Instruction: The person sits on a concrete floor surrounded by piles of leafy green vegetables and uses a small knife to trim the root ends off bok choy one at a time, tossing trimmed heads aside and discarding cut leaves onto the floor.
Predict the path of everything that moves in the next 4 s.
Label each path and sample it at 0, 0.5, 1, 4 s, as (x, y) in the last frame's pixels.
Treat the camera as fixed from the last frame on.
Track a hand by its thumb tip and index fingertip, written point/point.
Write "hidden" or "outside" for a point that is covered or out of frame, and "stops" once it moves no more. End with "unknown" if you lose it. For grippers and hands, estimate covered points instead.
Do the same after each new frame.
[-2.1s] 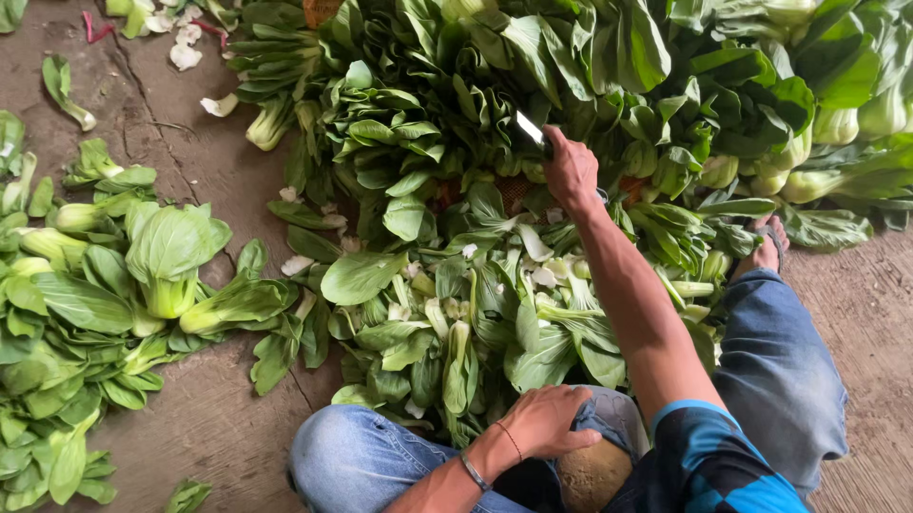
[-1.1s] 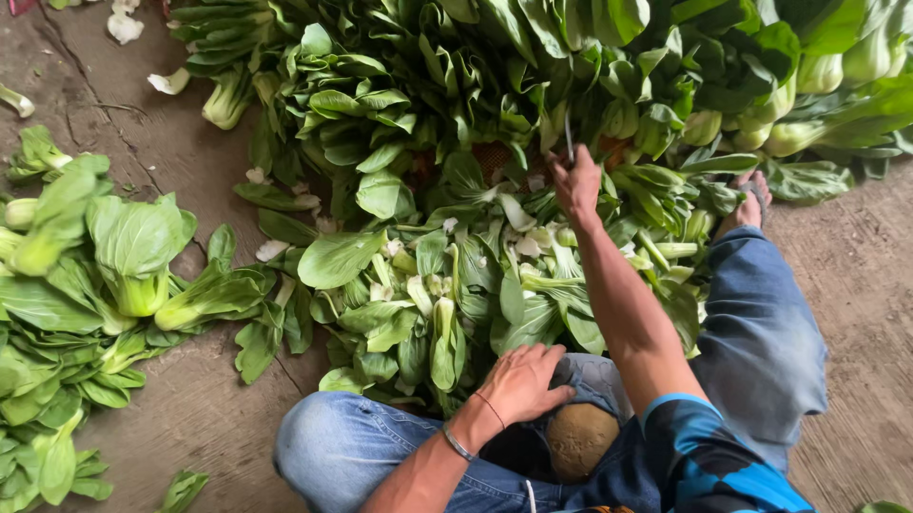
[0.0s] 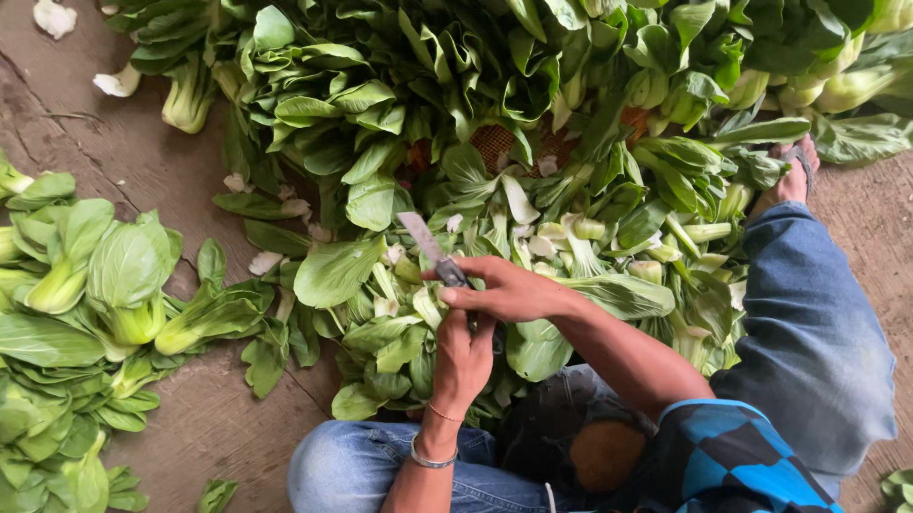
small knife with black handle: (435, 254) (534, 286) (620, 314) hidden
left hand: (496, 307)/(483, 295) (525, 329)/(503, 301) (586, 407)/(545, 360) (673, 77)/outside
right hand: (448, 293)/(425, 282) (667, 74)/(659, 101) (609, 311)/(623, 325) outside

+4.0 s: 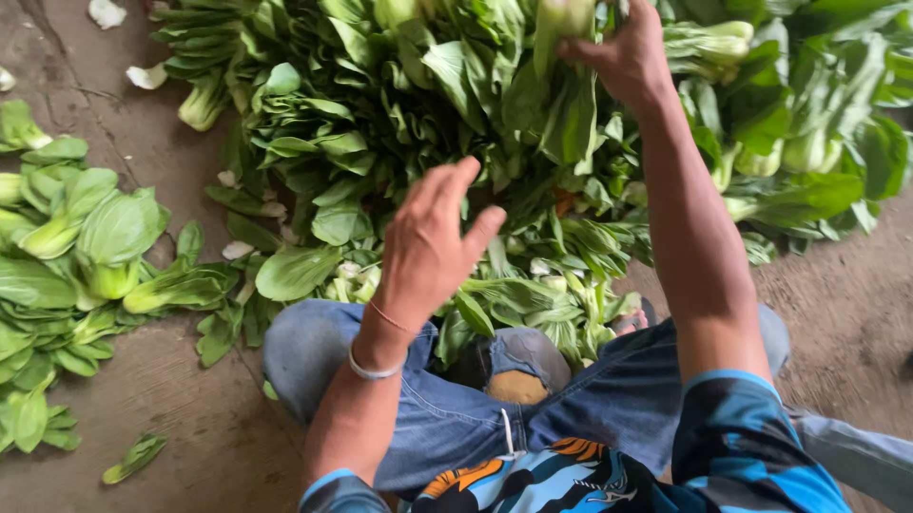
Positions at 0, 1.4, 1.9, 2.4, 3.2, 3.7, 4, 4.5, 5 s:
small knife with black handle: hidden (706, 289) (693, 228) (697, 253) (623, 365) (678, 322) (630, 292) (734, 272) (652, 280)
bok choy head: (565, 57) (555, 247) (574, 276) (603, 251) (518, 144) (586, 196) (588, 219) (599, 243) (607, 267)
left hand: (502, 212)/(471, 159) (532, 222)/(576, 174) (551, 219)/(620, 208) (614, 290)/(607, 208) (539, 195)/(573, 188) (580, 263)/(552, 184) (543, 218)/(581, 178) (604, 278)/(615, 204) (609, 315)/(621, 238)
right hand: (570, 67)/(603, 15) (673, 306)/(670, 273) (706, 255)/(708, 229) (653, 285)/(675, 236) (623, 378)/(621, 320) (658, 315)/(675, 287) (644, 308)/(676, 274) (670, 304)/(686, 243) (628, 304)/(648, 264)

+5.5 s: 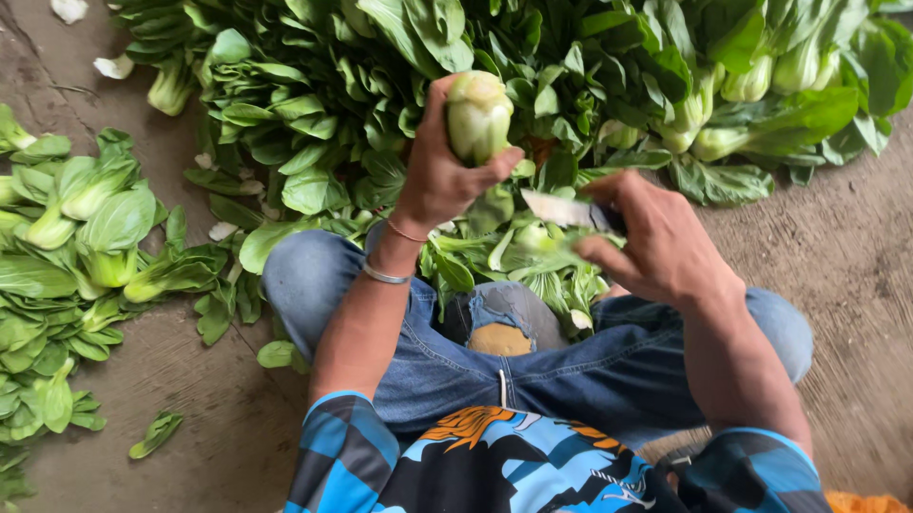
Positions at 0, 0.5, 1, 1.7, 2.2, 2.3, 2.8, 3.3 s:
small knife with black handle: (576, 214) (546, 207) (561, 223) (625, 211) (638, 202) (672, 164) (630, 138) (584, 101)
bok choy head: (479, 125) (534, 171) (536, 201) (544, 235) (577, 223) (570, 186) (471, 181) hidden
bok choy leaf: hidden hidden hidden hidden hidden (641, 174) (607, 245) hidden
left hand: (520, 158)/(487, 87) (560, 202)/(530, 150) (567, 235)/(539, 184) (558, 266)/(554, 203) (566, 253)/(594, 184) (576, 221)/(585, 155) (418, 147)/(430, 162) outside
right hand: (576, 237)/(593, 187) (565, 230)/(597, 199) (580, 237)/(614, 216) (636, 220)/(672, 196) (593, 255)/(597, 186) (602, 203)/(638, 156) (627, 200)/(639, 140) (580, 121)/(602, 120)

